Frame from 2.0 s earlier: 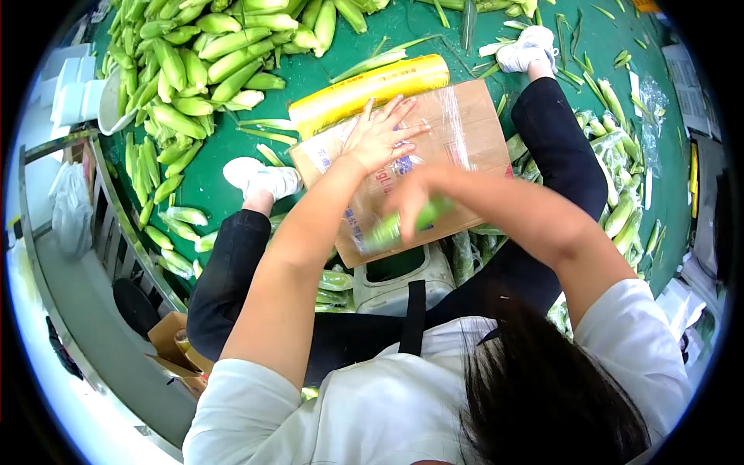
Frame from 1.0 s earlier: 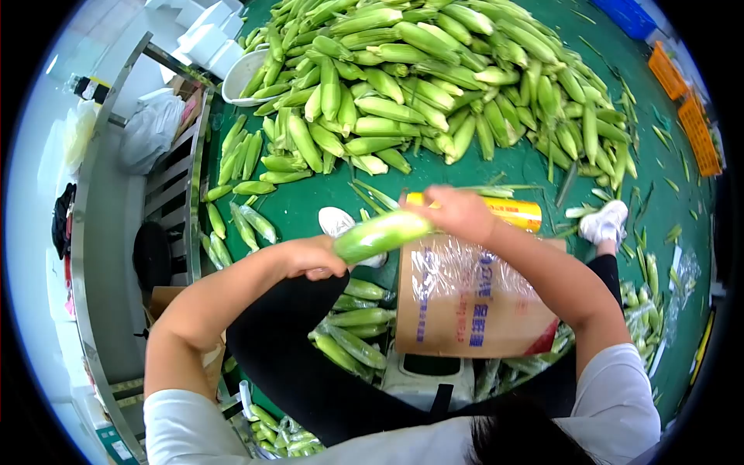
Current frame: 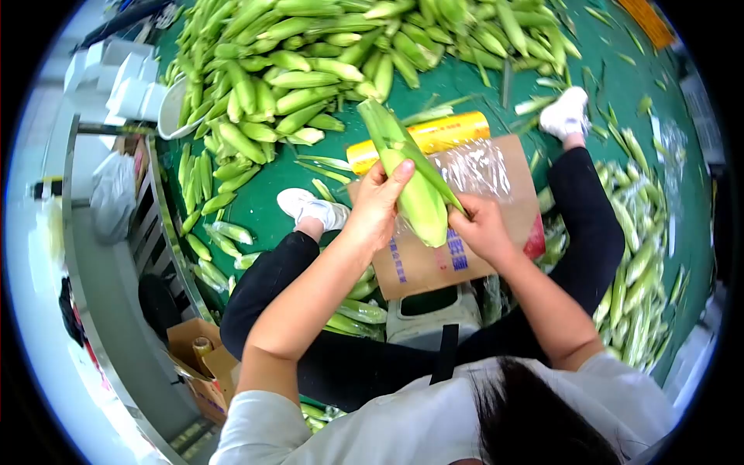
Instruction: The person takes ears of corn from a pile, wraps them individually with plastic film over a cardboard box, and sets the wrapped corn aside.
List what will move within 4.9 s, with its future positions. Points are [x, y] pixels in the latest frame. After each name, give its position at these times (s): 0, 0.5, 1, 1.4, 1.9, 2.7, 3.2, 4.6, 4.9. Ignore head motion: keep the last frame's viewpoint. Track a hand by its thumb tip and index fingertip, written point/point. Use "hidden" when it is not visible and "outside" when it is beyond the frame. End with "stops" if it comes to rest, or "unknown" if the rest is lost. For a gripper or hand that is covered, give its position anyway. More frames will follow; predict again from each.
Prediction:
green ear of corn: [409, 177] [452, 153] [411, 184] [422, 198] [418, 185] [464, 336] [449, 264] hidden hidden
left hand: [406, 160]/[413, 159] [446, 178]/[431, 147] [415, 228]/[420, 213] [378, 229]/[379, 224] [402, 130]/[400, 105] [463, 204]/[475, 181] [396, 253]/[412, 232] [417, 190]/[407, 161] [418, 187]/[424, 157]
right hand: [447, 211]/[439, 202] [507, 190]/[518, 192] [433, 190]/[441, 173] [454, 204]/[431, 181] [418, 148]/[422, 121] [472, 357]/[457, 329] [425, 264]/[416, 264] [496, 198]/[504, 195] [446, 174]/[449, 162]

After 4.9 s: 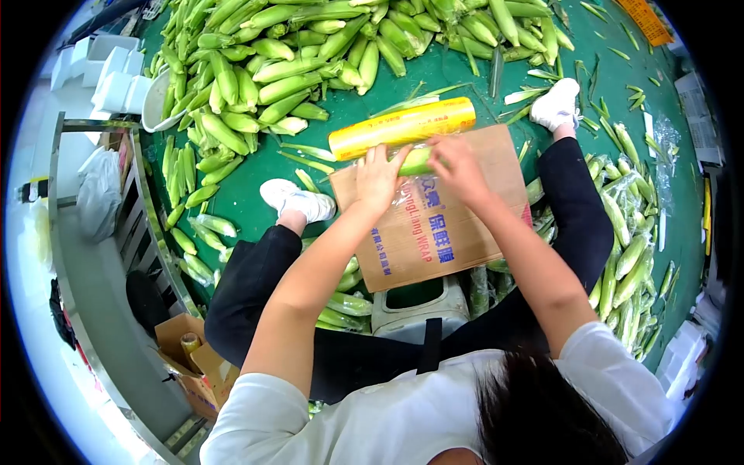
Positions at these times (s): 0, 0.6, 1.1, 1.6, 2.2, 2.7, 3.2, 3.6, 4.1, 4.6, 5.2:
green ear of corn: [413, 160] [408, 170] [411, 175] [441, 260] [504, 264] [298, 193] [210, 203] hidden hidden hidden hidden
green ear of corn: hidden hidden hidden hidden hidden hidden [357, 80] [406, 131] [418, 178] [407, 191] [395, 171]
left hand: [402, 178]/[409, 146] [359, 202]/[356, 200] [394, 98]/[386, 86] [448, 172]/[458, 150] [445, 315]/[464, 307] [281, 238]/[292, 225] [226, 224]/[229, 212] [396, 163]/[385, 122] [415, 204]/[419, 170] [370, 224]/[368, 222] [378, 94]/[366, 71]
right hand: [431, 164]/[434, 152] [435, 185]/[410, 160] [408, 136]/[411, 113] [428, 282]/[427, 283] [502, 244]/[477, 246] [353, 146]/[325, 129] [371, 82]/[374, 90] [498, 172]/[509, 185] [439, 178]/[447, 169] [435, 199]/[417, 177] [390, 162]/[390, 137]

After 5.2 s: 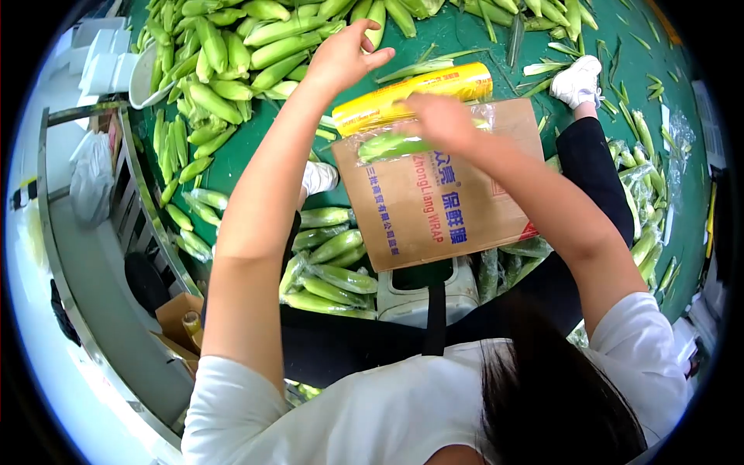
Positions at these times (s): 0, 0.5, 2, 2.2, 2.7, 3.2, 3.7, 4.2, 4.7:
green ear of corn: [407, 144] [435, 237] hidden hidden hidden hidden hidden hidden hidden
green ear of corn: hidden hidden [282, 40] [261, 102] [435, 158] [441, 137] [406, 131] [442, 198] [416, 137]
left hand: [390, 56]/[375, 29] [460, 163]/[478, 137] [214, 213]/[215, 219] [271, 97]/[273, 100] [427, 192]/[417, 152] [420, 145]/[438, 113] [391, 176]/[386, 160] [390, 220]/[398, 216] [370, 67]/[362, 53]
right hand: [402, 134]/[401, 105] [453, 257]/[428, 248] [288, 50]/[307, 49] [302, 145]/[307, 111] [590, 93]/[593, 72] [516, 153]/[515, 153] [440, 142]/[432, 104] [477, 202]/[452, 182] [415, 152]/[410, 125]

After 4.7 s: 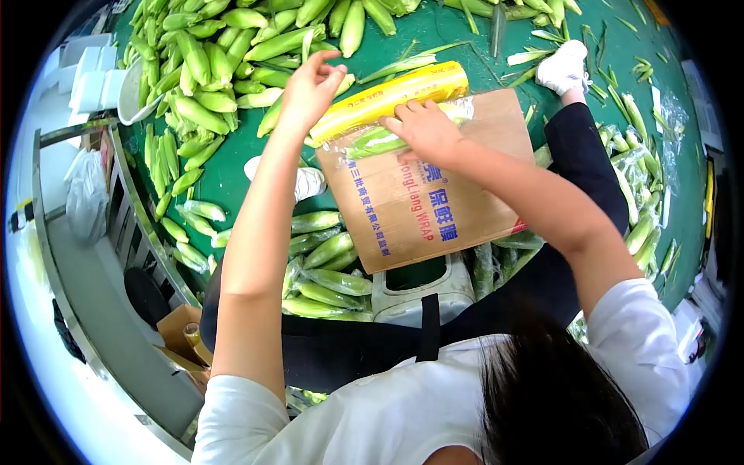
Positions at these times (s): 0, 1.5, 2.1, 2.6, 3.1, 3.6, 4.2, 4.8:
green ear of corn: [398, 136] [302, 215] hidden hidden hidden hidden hidden hidden
green ear of corn: [319, 97] [319, 97] [313, 98] [391, 109] [433, 168] [408, 175] [399, 135] [462, 316]
left hand: [345, 70]/[337, 55] [288, 248]/[288, 220] [226, 292]/[221, 289] [378, 155]/[359, 108] [415, 183]/[421, 147] [365, 215]/[365, 210] [350, 46]/[346, 30] [439, 154]/[454, 131]
right hand: [398, 151]/[391, 124] [338, 221]/[278, 179] [337, 96]/[325, 78] [513, 127]/[517, 116] [459, 179]/[465, 165] [443, 189]/[418, 164] [387, 140]/[382, 104] [448, 338]/[431, 304]

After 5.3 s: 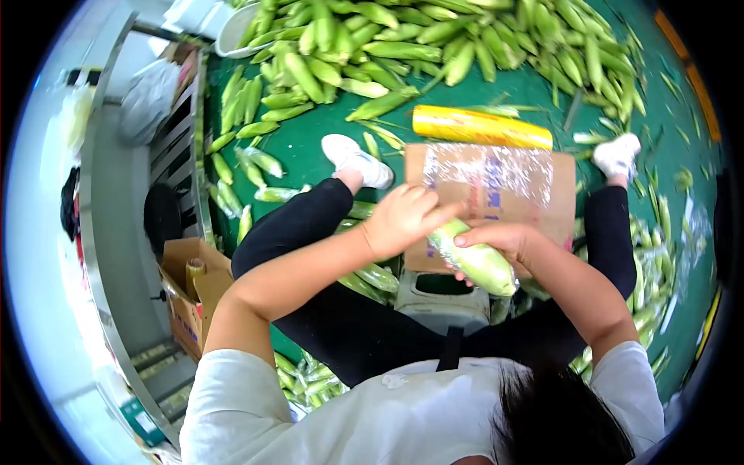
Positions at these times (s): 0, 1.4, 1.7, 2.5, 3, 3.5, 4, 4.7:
green ear of corn: [384, 103] [467, 179] [452, 155] [466, 160] [479, 230] [458, 159] [465, 259] [497, 275]
left hand: [421, 229]/[450, 208] [490, 191]/[488, 188] [469, 169]/[459, 148] [453, 195]/[455, 178] [440, 216]/[443, 212] [447, 70]/[446, 61] [510, 194]/[528, 184] [454, 244]/[485, 225]
right hand: [452, 240]/[442, 245] [614, 159]/[622, 157] [660, 197]/[679, 185] [494, 175]/[485, 142] [507, 240]/[494, 215] [467, 173]/[469, 144] [487, 272]/[467, 263] [500, 265]/[475, 276]

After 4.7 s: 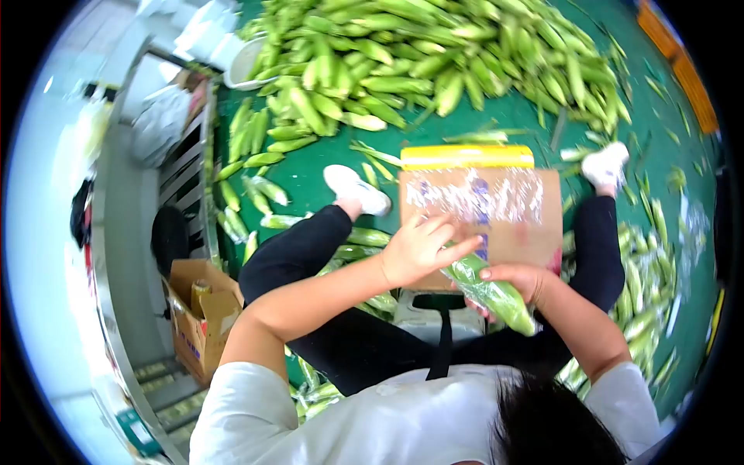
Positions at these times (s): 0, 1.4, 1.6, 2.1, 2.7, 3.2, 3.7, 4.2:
green ear of corn: hidden [451, 137] [490, 183] [473, 181] [469, 222] [472, 170] [471, 287] [501, 267]
left hand: [440, 254]/[466, 234] [441, 169]/[432, 153] [465, 199]/[463, 170] [453, 224]/[467, 199] [415, 228]/[416, 225] [452, 110]/[451, 83] [502, 201]/[517, 191] [447, 281]/[469, 259]
right hand: [482, 269]/[462, 283] [536, 209]/[552, 207] [526, 222]/[534, 227] [482, 194]/[484, 158] [492, 238]/[479, 210] [462, 182]/[468, 161] [469, 304]/[441, 289] [495, 251]/[482, 259]

